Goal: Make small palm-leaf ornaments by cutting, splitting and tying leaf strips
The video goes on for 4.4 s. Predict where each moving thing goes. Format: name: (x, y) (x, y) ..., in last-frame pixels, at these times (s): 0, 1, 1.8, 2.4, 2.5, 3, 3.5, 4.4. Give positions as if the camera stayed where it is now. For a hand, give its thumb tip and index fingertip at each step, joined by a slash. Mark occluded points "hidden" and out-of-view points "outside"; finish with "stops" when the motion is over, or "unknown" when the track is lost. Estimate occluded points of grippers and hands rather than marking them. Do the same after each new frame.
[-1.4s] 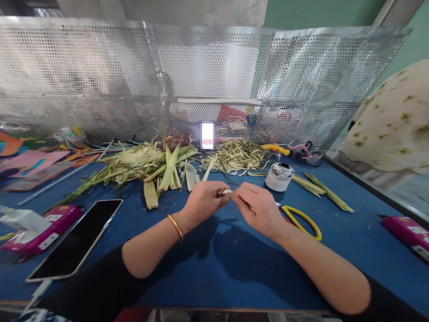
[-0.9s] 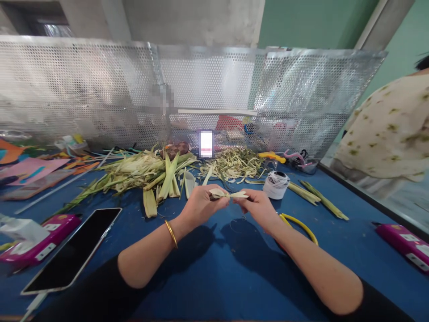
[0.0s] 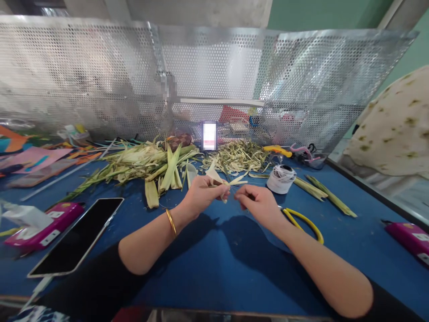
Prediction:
small pale palm-leaf ornament: (223, 182) (225, 192) (235, 209) (237, 211) (239, 212) (243, 226) (231, 220) (230, 218)
left hand: (231, 188)/(228, 193) (225, 197)/(224, 203) (228, 209)/(226, 211) (229, 211)/(227, 212) (228, 212)/(228, 214) (242, 234)/(232, 221) (222, 212)/(223, 213) (238, 208)/(236, 213)
right hand: (235, 195)/(237, 203) (234, 199)/(230, 207) (244, 204)/(243, 211) (244, 203)/(247, 208) (242, 200)/(243, 204) (238, 208)/(240, 212) stops

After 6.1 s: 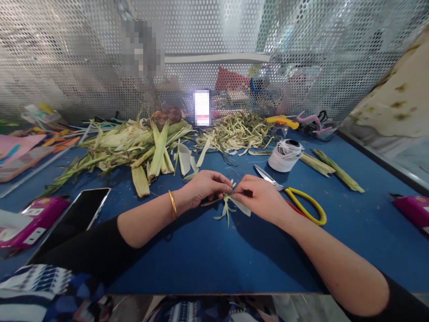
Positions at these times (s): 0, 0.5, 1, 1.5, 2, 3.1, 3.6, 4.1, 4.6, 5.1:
left hand: (234, 191)/(232, 189) (229, 191)/(231, 190) (231, 185)/(227, 189) (232, 185)/(230, 189) (226, 181)/(225, 183) (228, 187)/(221, 187) (232, 186)/(225, 189) (232, 188)/(226, 191) (232, 194)/(228, 193) (229, 189)/(227, 185)
right hand: (234, 192)/(235, 196) (239, 189)/(229, 184) (236, 188)/(232, 183) (234, 188)/(231, 188) (238, 187)/(237, 189) (238, 194)/(235, 197) (239, 198)/(236, 201) (234, 191)/(234, 193) (234, 189)/(233, 190) (233, 187)/(233, 188)

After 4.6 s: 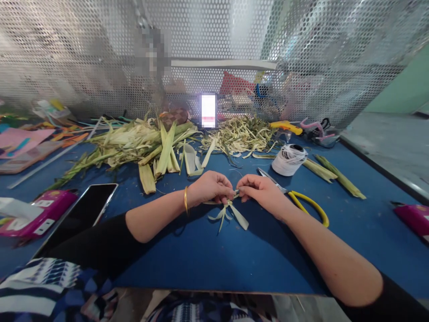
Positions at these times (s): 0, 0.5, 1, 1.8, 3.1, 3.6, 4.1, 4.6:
small pale palm-leaf ornament: (228, 205) (229, 205) (229, 207) (231, 206) (231, 199) (231, 196) stops
left hand: (237, 194)/(233, 193) (234, 190)/(232, 185) (235, 196)/(237, 199) (240, 192)/(236, 193) (235, 192)/(235, 191) (228, 186)/(234, 186) (233, 184)/(236, 187) (232, 182)/(232, 186)
right hand: (239, 190)/(238, 191) (239, 188)/(238, 189) (236, 187)/(234, 188) (237, 194)/(232, 195) (240, 189)/(231, 181) (241, 189)/(231, 180) (235, 189)/(230, 187) (238, 186)/(238, 189)

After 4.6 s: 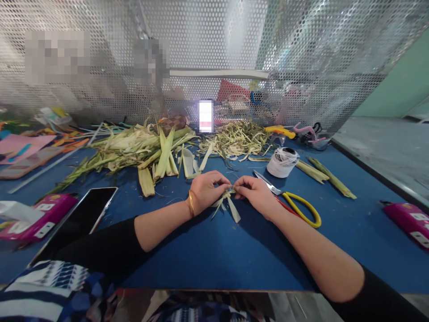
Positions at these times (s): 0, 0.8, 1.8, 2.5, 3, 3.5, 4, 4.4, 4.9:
small pale palm-leaf ornament: (227, 196) (226, 192) (230, 192) (233, 184) (229, 189) (217, 184) (214, 178) (208, 173) (203, 167)
scissors with red and yellow handles: (283, 196) (283, 196) (283, 196) (283, 196) (283, 196) (283, 196) (279, 197) (245, 172) (246, 192)
left hand: (229, 184)/(229, 188) (227, 175)/(226, 181) (225, 167)/(229, 171) (242, 185)/(239, 189) (236, 187)/(231, 196) (223, 181)/(222, 187) (219, 175)/(219, 181) (213, 170)/(210, 175) (207, 164)/(207, 170)
right hand: (234, 188)/(234, 191) (233, 190)/(234, 195) (234, 184)/(236, 187) (244, 177)/(243, 179) (241, 179)/(240, 181) (271, 189)/(269, 185) (294, 212)/(285, 191) (244, 188)/(242, 172) (248, 201)/(244, 199)

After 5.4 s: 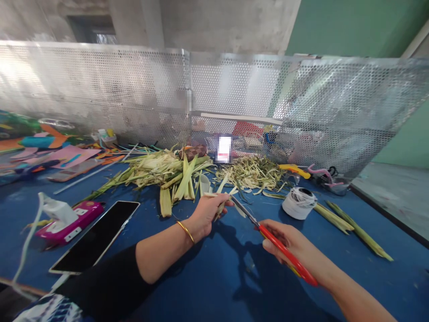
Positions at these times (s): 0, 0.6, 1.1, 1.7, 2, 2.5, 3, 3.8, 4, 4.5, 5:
right hand: (256, 241)/(258, 240) (256, 235)/(257, 241) (251, 235)/(257, 245) (249, 236)/(258, 246) (250, 240)/(258, 246) (250, 236)/(254, 244) (257, 240)/(257, 233) (272, 225)/(254, 231) stops

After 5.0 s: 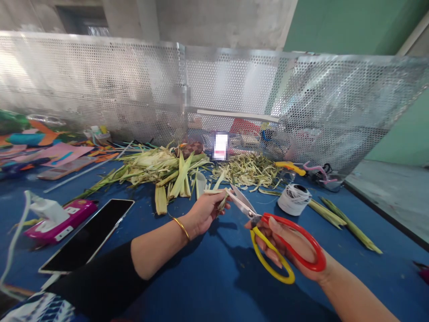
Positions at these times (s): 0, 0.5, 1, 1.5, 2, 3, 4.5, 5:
small pale palm-leaf ornament: (223, 195) (223, 195) (225, 195) (232, 206) (230, 211) (223, 190) stops
scissors with red and yellow handles: (259, 222) (259, 223) (275, 204) (264, 220) (263, 225) (265, 224) (266, 222) (270, 214)
left hand: (228, 194)/(230, 196) (228, 194)/(230, 193) (228, 194)/(228, 195) (237, 199)/(233, 209) (237, 205)/(237, 215) (223, 183)/(222, 185) (225, 186)/(224, 187) (224, 187)/(224, 186)
right hand: (267, 218)/(248, 227) (263, 217)/(247, 230) (291, 203)/(262, 206) (265, 225)/(260, 235) (259, 233)/(255, 237) (262, 236)/(251, 221) (258, 231)/(256, 225) (263, 224)/(259, 209)

